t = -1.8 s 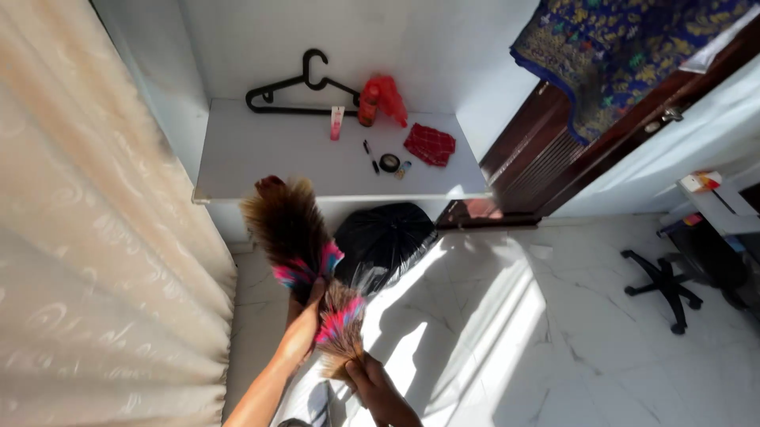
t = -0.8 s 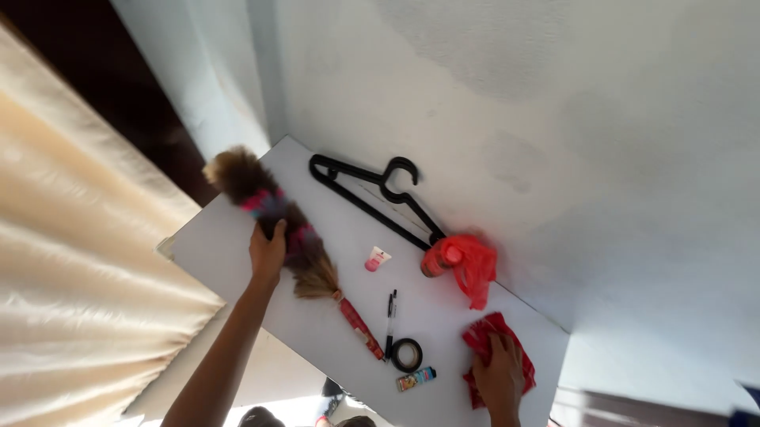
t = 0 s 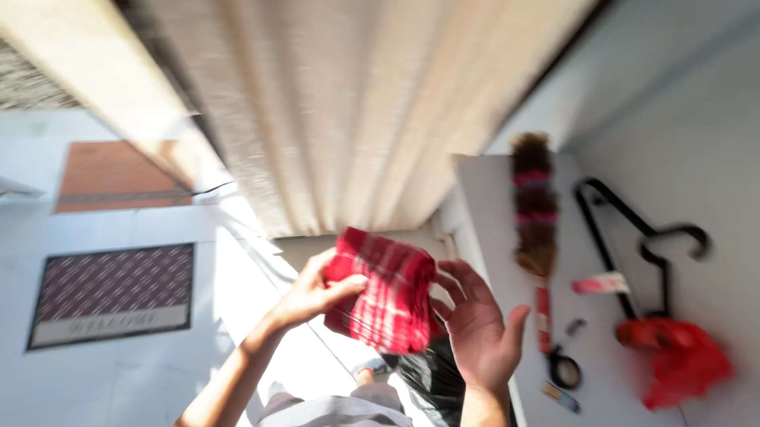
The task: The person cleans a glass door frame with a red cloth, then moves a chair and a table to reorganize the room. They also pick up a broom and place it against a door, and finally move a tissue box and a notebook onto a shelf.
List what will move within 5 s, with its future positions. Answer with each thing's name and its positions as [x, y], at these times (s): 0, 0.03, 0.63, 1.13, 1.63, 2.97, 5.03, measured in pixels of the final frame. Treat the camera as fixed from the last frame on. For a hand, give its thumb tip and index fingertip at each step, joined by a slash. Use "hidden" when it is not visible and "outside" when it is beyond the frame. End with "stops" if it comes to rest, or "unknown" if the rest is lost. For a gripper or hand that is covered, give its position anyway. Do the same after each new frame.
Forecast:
red checkered cloth: [380, 291] [349, 287] outside outside outside outside outside
left hand: [361, 292]/[363, 269] [333, 287]/[335, 265] outside outside outside outside outside
right hand: [526, 309]/[458, 266] [515, 301]/[441, 257] [149, 200]/[68, 209] outside outside outside outside

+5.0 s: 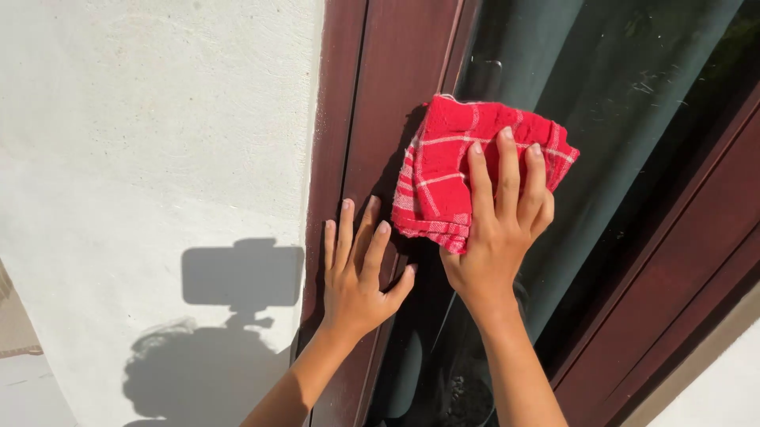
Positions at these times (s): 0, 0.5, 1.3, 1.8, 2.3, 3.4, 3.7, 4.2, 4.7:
red checkered cloth: [475, 168] [443, 130] [378, 236] [439, 212] [613, 87] [597, 102] [502, 208] outside hidden
left hand: [409, 264]/[383, 221] [373, 322]/[327, 268] [370, 333]/[331, 290] [401, 274]/[401, 246] [405, 277]/[378, 270] [415, 268]/[386, 225] [449, 265]/[426, 221] [528, 264]/[521, 215] [543, 265]/[531, 214]
right hand: [444, 208]/[478, 147] [408, 176]/[438, 111] [376, 255]/[374, 209] [409, 250]/[438, 199] [567, 163]/[612, 64] [575, 148]/[608, 71] [478, 238]/[505, 190] [729, 196]/outside outside

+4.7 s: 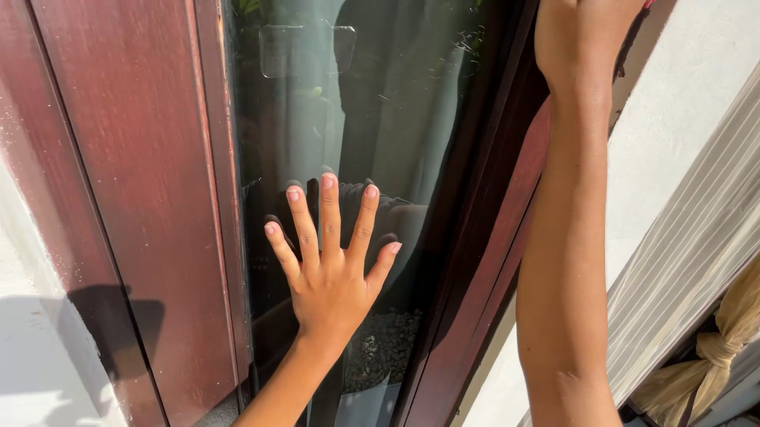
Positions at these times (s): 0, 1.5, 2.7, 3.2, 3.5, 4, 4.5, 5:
red checkered cloth: hidden [380, 301] [232, 338] [184, 382] [405, 261] [377, 316] [485, 265] [512, 241]
left hand: [395, 236]/[369, 186] [213, 343]/[194, 283] outside outside outside outside/[78, 412] [264, 336]/[225, 307] [257, 337]/[223, 306]
right hand: [540, 13]/outside [343, 333]/[371, 287] [195, 390]/[201, 333] [174, 422]/[149, 378] [367, 289]/[388, 250] [344, 344]/[367, 308] [447, 281]/[484, 255] [477, 267]/[508, 233]

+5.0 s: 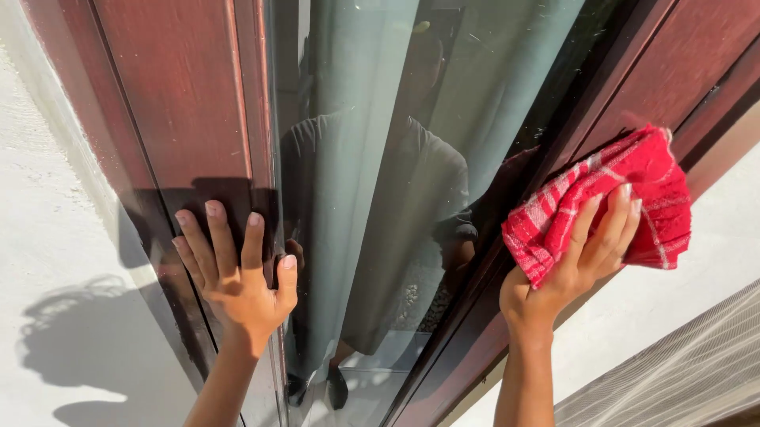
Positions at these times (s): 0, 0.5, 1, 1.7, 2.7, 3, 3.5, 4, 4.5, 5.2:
red checkered cloth: [600, 204] [464, 350] [499, 340] [490, 318] [489, 296] [510, 213] [358, 188] [267, 166] [233, 312] [311, 297]
left hand: [285, 252]/[253, 213] [280, 259]/[256, 219] [282, 298]/[253, 268] [288, 307]/[257, 274] [277, 313]/[254, 277] [278, 318]/[253, 283] [247, 328]/[240, 301] [201, 353]/[156, 319] [210, 389]/[141, 346] [203, 402]/[140, 349]
right hand: [543, 229]/[597, 193] [427, 358]/[458, 341] [462, 344]/[494, 330] [454, 324]/[485, 311] [448, 312]/[479, 288] [471, 240]/[492, 197] [343, 229]/[330, 181] [262, 202]/[227, 154] [229, 336]/[201, 311] [279, 323]/[288, 292]

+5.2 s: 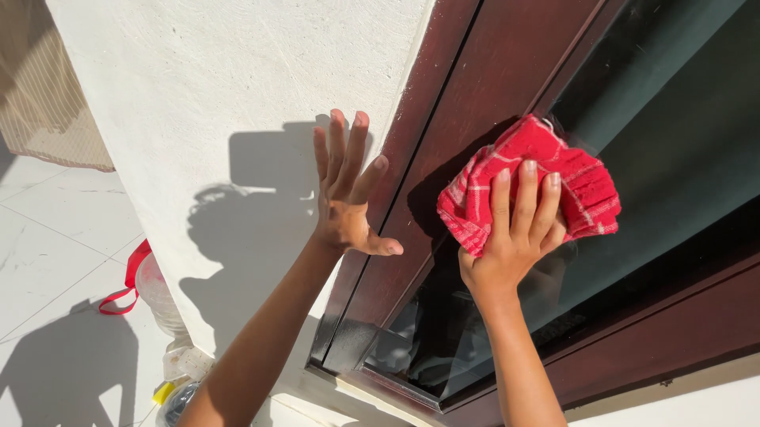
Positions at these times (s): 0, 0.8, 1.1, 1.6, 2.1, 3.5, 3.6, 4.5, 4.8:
red checkered cloth: [527, 186] [542, 212] [510, 276] [528, 332] [683, 350] [549, 389] [527, 398] [513, 417] outside
left hand: [398, 246]/[379, 154] [403, 240]/[386, 157] [427, 227]/[420, 168] [534, 317]/[546, 245] [549, 299]/[559, 238] [496, 302]/[509, 281] [478, 325]/[494, 304] [447, 335]/[463, 323] [403, 356]/[421, 346]
right hand: [470, 210]/[507, 171] [486, 233]/[531, 197] [470, 291]/[500, 262] [491, 334]/[524, 316] [634, 351]/[700, 345] [524, 371]/[564, 382] [504, 375]/[548, 397] [492, 403]/[522, 418] [464, 422]/[464, 420]

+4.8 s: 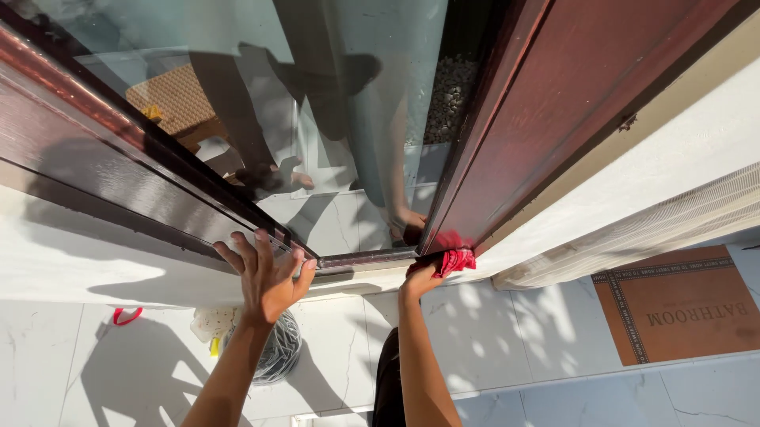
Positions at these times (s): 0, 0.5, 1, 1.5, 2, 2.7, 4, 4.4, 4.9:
red checkered cloth: [452, 260] [431, 174] [391, 127] [334, 172] [327, 226] [344, 246] [321, 244] [129, 150] [272, 260]
left hand: [308, 255]/[300, 246] [249, 190]/[203, 164] [242, 197]/[210, 171] [248, 222]/[174, 172] [259, 237]/[166, 174] [268, 225]/[208, 165] [203, 248]/[171, 184] [78, 231]/[36, 177] [155, 225]/[77, 176]
right hand: [439, 256]/[440, 253] [385, 189]/[425, 161] [339, 149]/[388, 108] [293, 197]/[317, 159] [323, 247]/[309, 224] [346, 260]/[326, 244] [308, 255]/[303, 229] [148, 190]/[84, 157] [270, 273]/[255, 265]

